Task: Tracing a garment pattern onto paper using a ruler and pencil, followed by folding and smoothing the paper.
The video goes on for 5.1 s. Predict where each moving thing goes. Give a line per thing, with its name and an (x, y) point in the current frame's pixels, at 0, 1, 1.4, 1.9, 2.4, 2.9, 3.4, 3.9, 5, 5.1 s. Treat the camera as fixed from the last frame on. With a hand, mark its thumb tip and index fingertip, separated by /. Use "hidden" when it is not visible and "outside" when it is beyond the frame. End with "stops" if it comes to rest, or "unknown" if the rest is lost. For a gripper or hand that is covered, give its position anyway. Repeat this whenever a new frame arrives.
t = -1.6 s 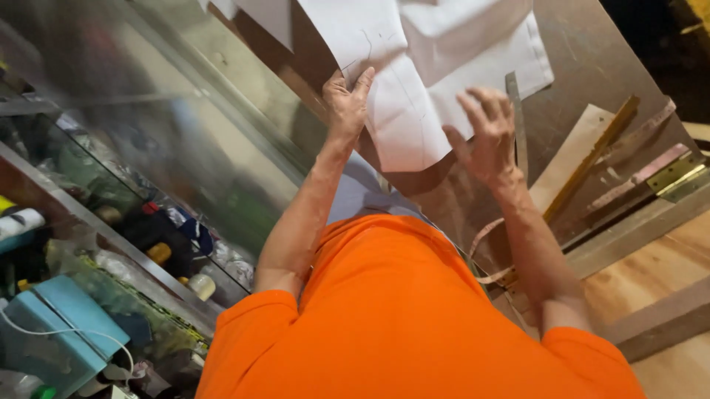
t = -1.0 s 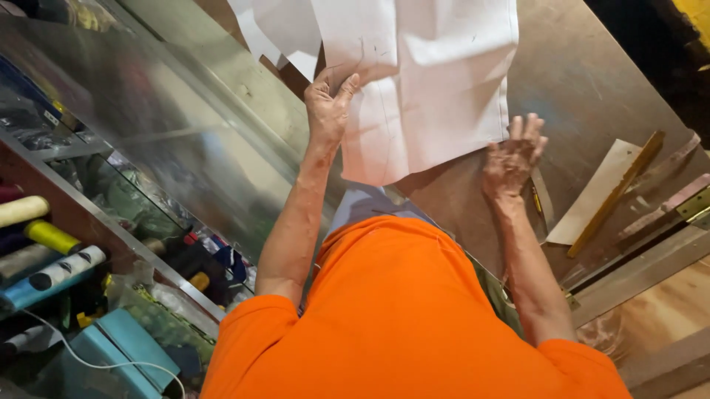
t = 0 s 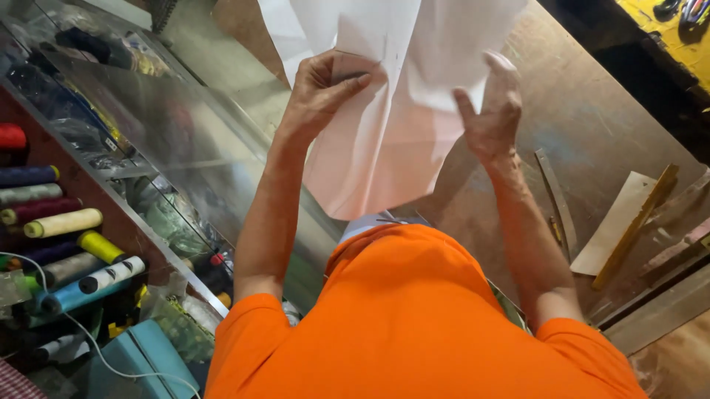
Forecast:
white paper pattern piece with pencil lines: (394, 94) (460, 77) (496, 118) (486, 140) (474, 161) (478, 161) (474, 151) (458, 153) (459, 149) (456, 147)
left hand: (371, 78)/(372, 71) (388, 52)/(381, 54) (458, 75)/(463, 76) (464, 115)/(464, 119) (458, 127)/(459, 127) (459, 129)/(463, 129) (451, 119)/(451, 119) (445, 120)/(431, 111) (440, 102)/(419, 104) (441, 103)/(421, 103)
right hand: (453, 91)/(486, 57) (586, 130)/(581, 129) (614, 151)/(670, 130) (487, 148)/(512, 115) (501, 151)/(497, 148) (508, 153)/(503, 154) (503, 148)/(500, 144) (494, 142)/(498, 146) (486, 132)/(493, 125) (488, 128)/(492, 131)

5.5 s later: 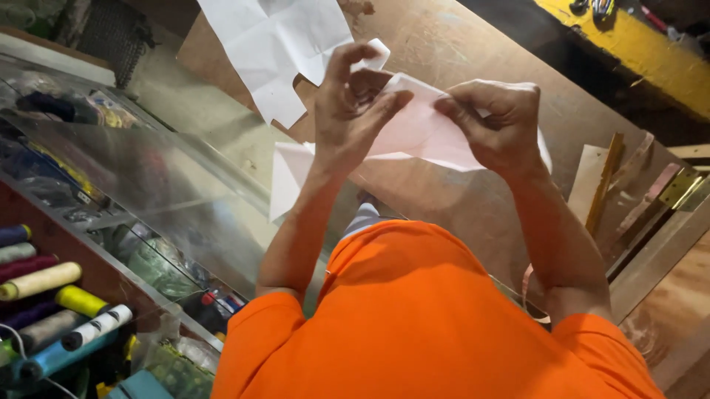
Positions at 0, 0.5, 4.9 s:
white paper pattern piece with pencil lines: (413, 131) (421, 137) (418, 116)
left hand: (406, 93)/(380, 72) (406, 94)/(377, 113) (477, 111)/(486, 106)
right hand: (436, 100)/(442, 104) (441, 72)/(440, 75) (425, 181)/(436, 151)

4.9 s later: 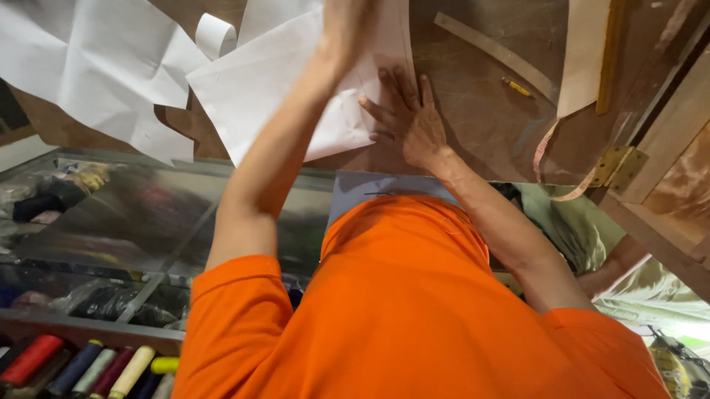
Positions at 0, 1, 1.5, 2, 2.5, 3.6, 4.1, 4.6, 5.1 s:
white paper pattern piece with pencil lines: (311, 72) (310, 102) (311, 109) (312, 98) (311, 79) (321, 77) (320, 77) stops
left hand: (379, 15)/(387, 3) (297, 145)/(278, 117) (370, 137)/(357, 103) (373, 133)/(359, 103) (385, 20)/(376, 17) unknown
right hand: (370, 134)/(360, 99) (366, 132)/(359, 99) (378, 145)/(383, 97) (394, 158)/(398, 118) (406, 125)/(408, 127) (399, 125)/(403, 115) (402, 122)/(403, 113) (396, 152)/(375, 130) (390, 186)/(393, 141)

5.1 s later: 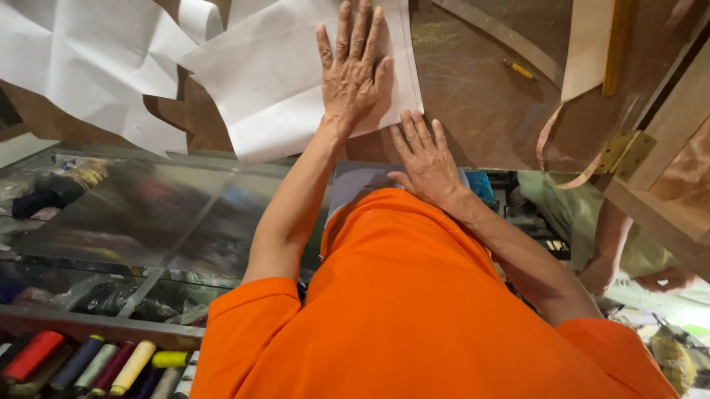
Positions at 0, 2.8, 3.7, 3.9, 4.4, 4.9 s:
white paper pattern piece with pencil lines: (311, 64) (289, 74) (293, 85) (293, 90) (286, 95) (285, 87)
left hand: (390, 53)/(381, 13) (288, 19)/(304, 32) (269, 122)/(235, 104) (254, 125)/(221, 106) (321, 132)/(289, 110) (283, 132)/(232, 132)
right hand: (389, 174)/(392, 126) (329, 74)/(333, 21) (333, 65)/(333, 22) (338, 64)/(341, 23) (327, 65)/(326, 23) (328, 69)/(325, 24)

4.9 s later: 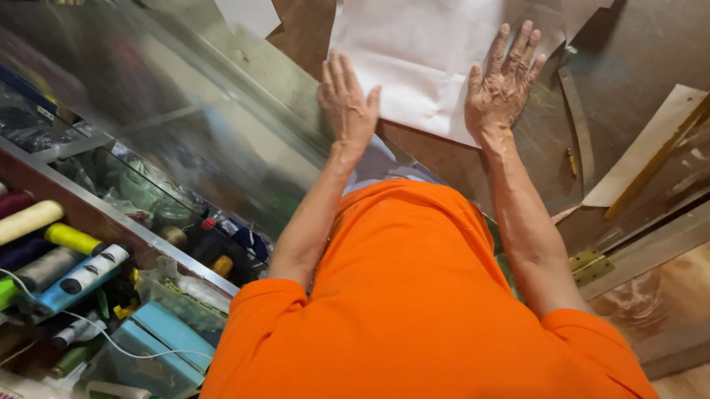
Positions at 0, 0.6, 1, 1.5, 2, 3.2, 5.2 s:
white paper pattern piece with pencil lines: (427, 50) (437, 41) (435, 40) (434, 39) (439, 37) (429, 39) (438, 39)
left hand: (382, 85)/(345, 53) (345, 33)/(334, 51) (340, 38)/(336, 51) (337, 40)/(332, 47) (344, 74)/(346, 59) (343, 55)/(330, 39) (453, 68)/(477, 38)

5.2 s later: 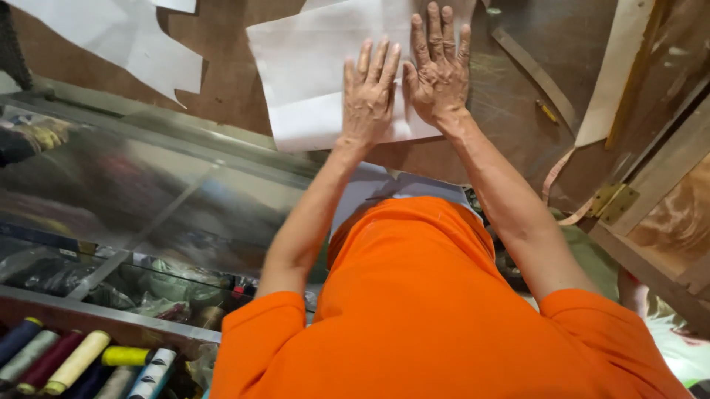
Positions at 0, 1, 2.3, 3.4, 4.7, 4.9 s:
white paper pattern piece with pencil lines: (357, 61) (359, 68) (369, 78) (357, 72) stops
left hand: (384, 78)/(393, 44) (383, 63)/(372, 25) (411, 88)/(407, 55) (357, 93)/(330, 64) (283, 124)/(271, 119) (366, 103)/(355, 79)
right hand: (403, 59)/(414, 17) (410, 43)/outside (413, 179)/(419, 142) (404, 100)/(416, 61) (403, 103)/(408, 67) (403, 105)/(409, 69)

